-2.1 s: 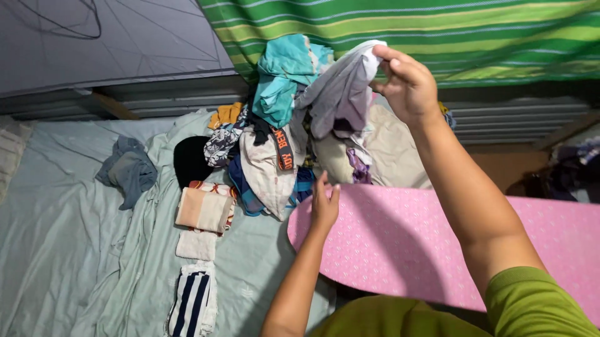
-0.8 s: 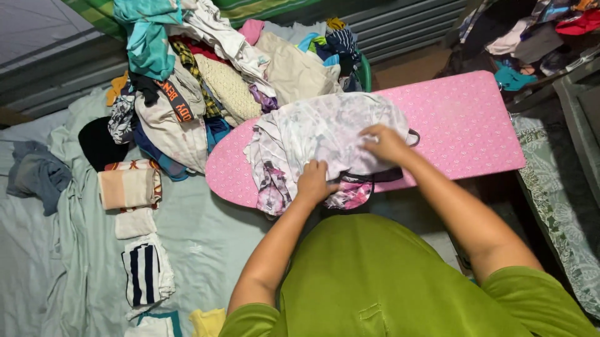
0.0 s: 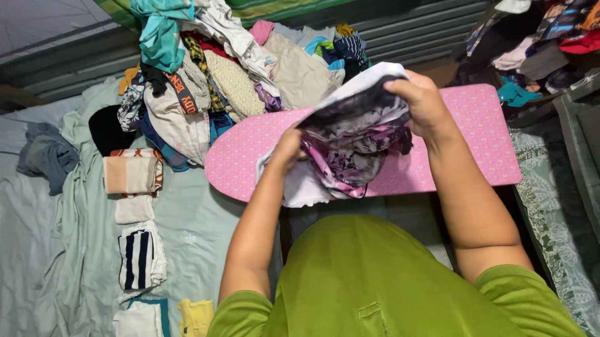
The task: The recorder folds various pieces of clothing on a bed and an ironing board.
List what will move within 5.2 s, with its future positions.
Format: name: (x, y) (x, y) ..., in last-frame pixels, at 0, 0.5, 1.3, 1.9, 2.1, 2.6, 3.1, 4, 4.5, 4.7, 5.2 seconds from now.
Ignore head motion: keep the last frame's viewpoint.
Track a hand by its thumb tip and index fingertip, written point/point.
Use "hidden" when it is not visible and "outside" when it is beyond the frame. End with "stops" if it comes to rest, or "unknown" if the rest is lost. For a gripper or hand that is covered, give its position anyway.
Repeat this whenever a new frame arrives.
pink floral shirt: (345, 136) (343, 137) (347, 134) (352, 140) (352, 137) (344, 149) (367, 127) (341, 142) (342, 142) (334, 147) (322, 136)
left hand: (301, 133)/(306, 130) (314, 122)/(322, 117) (326, 126)/(336, 109) (327, 119)/(337, 113) (324, 123)/(333, 120) (335, 130)/(339, 107) (320, 138)/(322, 120) (308, 113)/(329, 104) (266, 142)/(251, 138) (351, 150)/(341, 132) (244, 116)/(246, 105)
right hand: (383, 89)/(373, 81) (387, 78)/(370, 81) (373, 130)/(356, 117) (372, 140)/(355, 119) (375, 111)/(367, 90) (359, 119)/(354, 116) (472, 42)/(467, 48) (359, 144)/(355, 141) (451, 85)/(440, 84) (404, 92)/(397, 93) (413, 74)/(415, 57)

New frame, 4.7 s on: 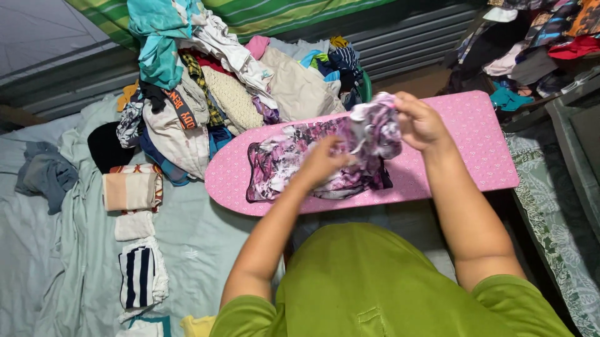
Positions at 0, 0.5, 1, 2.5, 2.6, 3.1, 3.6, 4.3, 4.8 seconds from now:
pink floral shirt: (333, 154) (321, 144) (309, 155) (340, 187) (340, 187) (354, 170) (340, 170) (322, 170) (383, 148)
left hand: (350, 157)/(340, 140) (243, 126)/(244, 116) (240, 149)/(245, 142) (262, 188)/(263, 191) (268, 190)/(268, 192) (252, 178)/(255, 169) (253, 176)/(253, 171) (273, 179)/(278, 188) (250, 154)/(256, 150)
right hand: (400, 99)/(394, 100) (408, 81)/(410, 64) (368, 164)/(367, 158) (397, 152)/(404, 152) (378, 141)/(383, 134) (420, 114)/(415, 115) (388, 163)/(388, 155) (358, 150)/(364, 146) (471, 93)/(470, 97)

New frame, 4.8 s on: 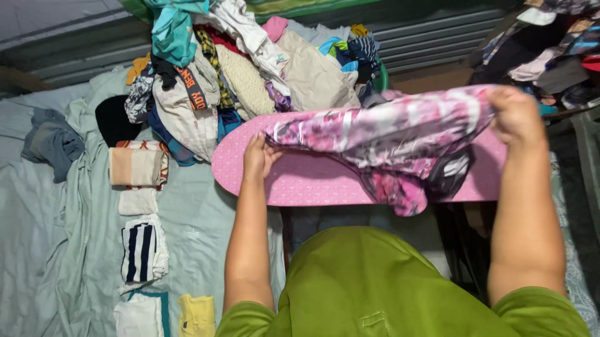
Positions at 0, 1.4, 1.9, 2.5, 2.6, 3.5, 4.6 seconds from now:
pink floral shirt: (394, 140) (416, 104) (385, 96) (377, 127) (379, 129) (375, 122) (397, 129)
left hand: (259, 135)/(265, 132) (282, 64)/(293, 64) (235, 55)/(260, 52) (350, 74)/(360, 81) (342, 72)/(355, 74) (284, 66)/(294, 68) (260, 94)/(263, 61)
right hand: (490, 92)/(488, 96) (559, 23)/(569, 6) (543, 42)/(557, 2) (387, 94)/(387, 93) (401, 83)/(397, 88) (471, 56)/(465, 44) (551, 62)/(561, 22)

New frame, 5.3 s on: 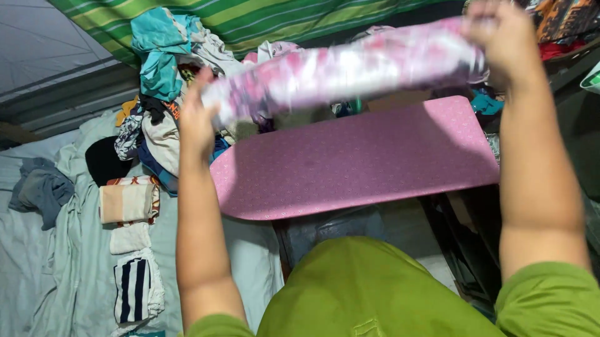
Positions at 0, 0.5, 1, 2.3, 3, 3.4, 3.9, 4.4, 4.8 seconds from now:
pink floral shirt: (347, 73) (350, 164) (353, 172) (357, 149) (371, 153) (372, 154) (359, 162) (345, 163) (343, 165)
left hand: (219, 108)/(210, 75) (279, 209)/(274, 205) (279, 230)/(279, 228) (286, 125)/(279, 115) (362, 159)/(362, 145) (430, 153)/(417, 143) (407, 118)/(399, 121) (312, 137)/(310, 138) (319, 176)/(314, 185)
right hand: (461, 36)/(471, 17) (424, 189)/(426, 190) (427, 206)/(439, 210) (319, 199)/(315, 194) (386, 208)/(393, 208) (408, 205)/(411, 204) (395, 205)/(401, 185) (343, 223)/(335, 204) (361, 225)/(368, 222)

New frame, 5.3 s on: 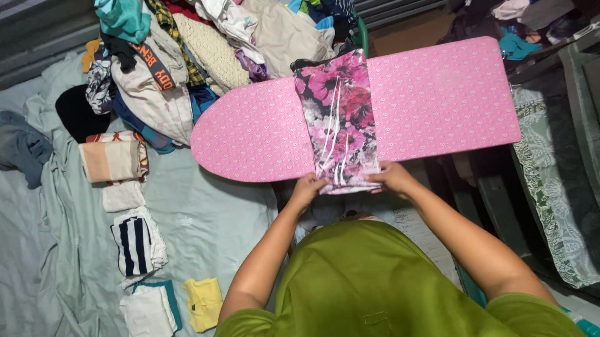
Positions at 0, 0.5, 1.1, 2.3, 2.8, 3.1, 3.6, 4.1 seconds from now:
pink floral shirt: (337, 124) (339, 131) (336, 110) (341, 136) (345, 127) (342, 126) (334, 122) (330, 135)
left hand: (328, 181)/(327, 179) (319, 192)/(327, 179) (319, 135)/(313, 133) (316, 167)/(323, 158) (316, 134)/(305, 125) (342, 128)/(337, 108) (316, 119)/(287, 115) (311, 133)/(294, 133)
right hand: (367, 176)/(366, 171) (383, 185)/(375, 176) (358, 128)/(367, 111) (384, 153)/(369, 146) (376, 123)/(382, 115) (344, 130)/(339, 108) (346, 115)/(367, 89) (340, 111)/(348, 108)

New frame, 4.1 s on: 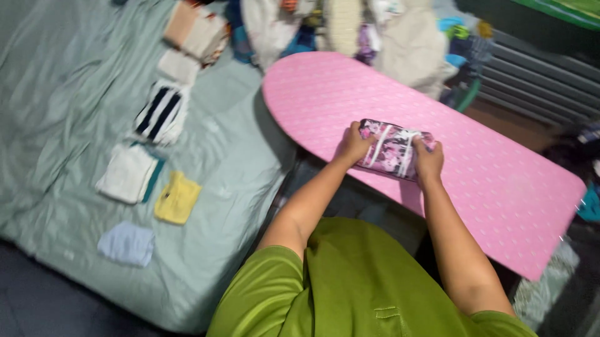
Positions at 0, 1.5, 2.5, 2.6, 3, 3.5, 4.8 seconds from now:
pink floral shirt: (392, 150) (77, 175) (95, 162) (103, 165) (103, 200) stops
off-white garment: (270, 26) (270, 26) (270, 26) (270, 26) (270, 26) (270, 26) (265, 40)
left hand: (375, 137)/(360, 125) (106, 194)/(95, 190) (158, 158)/(142, 151) (162, 160)/(146, 155) (208, 156)/(190, 148) (283, 146)/(283, 136) (273, 85)/(283, 80)
right hand: (414, 138)/(422, 141) (135, 155)/(130, 142) (170, 152)/(162, 140) (179, 148)/(173, 137) (220, 140)/(217, 130) (307, 137)/(308, 128) (295, 125)/(313, 87)

